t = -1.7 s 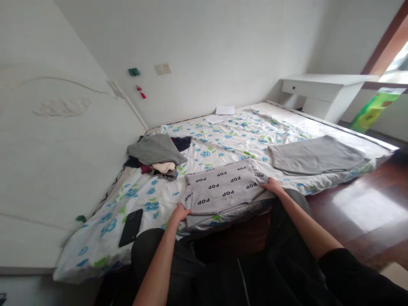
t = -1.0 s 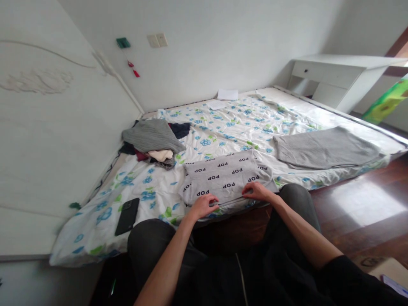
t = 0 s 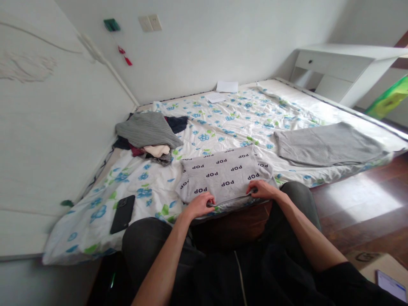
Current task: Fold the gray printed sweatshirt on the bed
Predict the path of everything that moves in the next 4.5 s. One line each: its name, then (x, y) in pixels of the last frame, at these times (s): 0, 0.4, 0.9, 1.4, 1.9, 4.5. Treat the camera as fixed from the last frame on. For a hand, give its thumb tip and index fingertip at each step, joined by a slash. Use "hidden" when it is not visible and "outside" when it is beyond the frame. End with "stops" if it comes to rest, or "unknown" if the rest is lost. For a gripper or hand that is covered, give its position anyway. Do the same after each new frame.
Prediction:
left hand: (213, 208)/(213, 207) (210, 202)/(210, 204) (204, 185)/(201, 188) (197, 178)/(192, 162) (197, 180)/(199, 165) (193, 170)/(189, 162)
right hand: (252, 196)/(247, 195) (248, 196)/(248, 196) (244, 188)/(249, 195) (241, 185)/(246, 190) (199, 165)/(199, 159) unknown

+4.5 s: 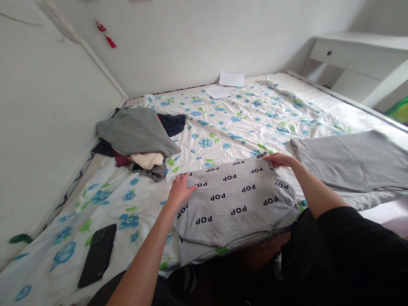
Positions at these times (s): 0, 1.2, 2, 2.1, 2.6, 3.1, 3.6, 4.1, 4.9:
gray sweatshirt with POP print: (233, 201) (232, 187) (229, 198) (229, 200) (229, 196) stops
left hand: (193, 186)/(189, 175) (193, 203)/(185, 200) (179, 221)/(174, 221) (196, 222)/(195, 220) (219, 234)/(219, 231) (214, 239)/(217, 239) (215, 238)/(221, 230) (213, 236)/(219, 230) (210, 237)/(216, 233)

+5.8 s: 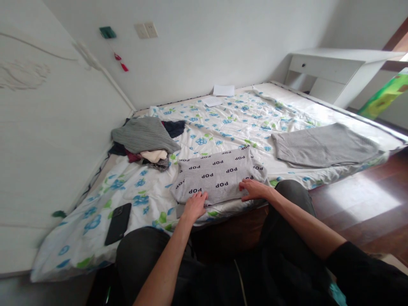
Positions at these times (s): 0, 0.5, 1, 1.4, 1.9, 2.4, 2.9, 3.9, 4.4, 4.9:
gray sweatshirt with POP print: (219, 177) (219, 175) (219, 178) (220, 179) (218, 182) stops
left hand: (201, 208)/(207, 201) (201, 195)/(203, 192) (207, 211)/(208, 208) (197, 189)/(198, 185) (193, 180)/(188, 168) stops
right hand: (243, 201)/(240, 192) (237, 197)/(232, 189) (250, 194)/(242, 191) (241, 197)/(243, 195) (237, 192)/(238, 193) (193, 174)/(191, 164) (220, 163)/(218, 158) (243, 150)/(244, 151) unknown

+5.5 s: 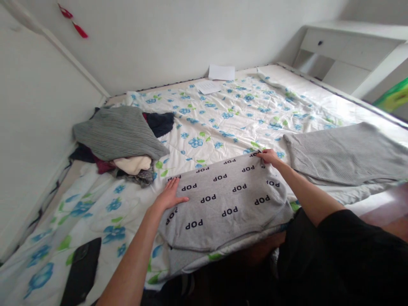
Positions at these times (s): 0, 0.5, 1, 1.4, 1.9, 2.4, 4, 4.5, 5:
right hand: (254, 155)/(258, 157) (208, 166)/(211, 165) (182, 183)/(182, 180) (198, 175)/(205, 174) (243, 162)/(250, 160) (257, 149)/(261, 157) unknown

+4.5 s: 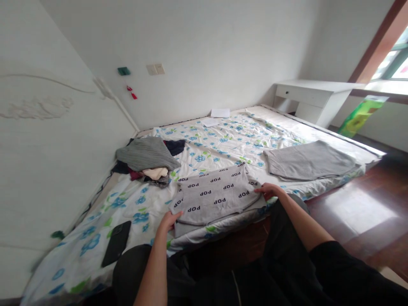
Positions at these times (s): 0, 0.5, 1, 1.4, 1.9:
right hand: (250, 194)/(258, 193) (262, 191)/(264, 188) (236, 208)/(235, 205) (237, 213)/(232, 214) (233, 214)/(234, 215)

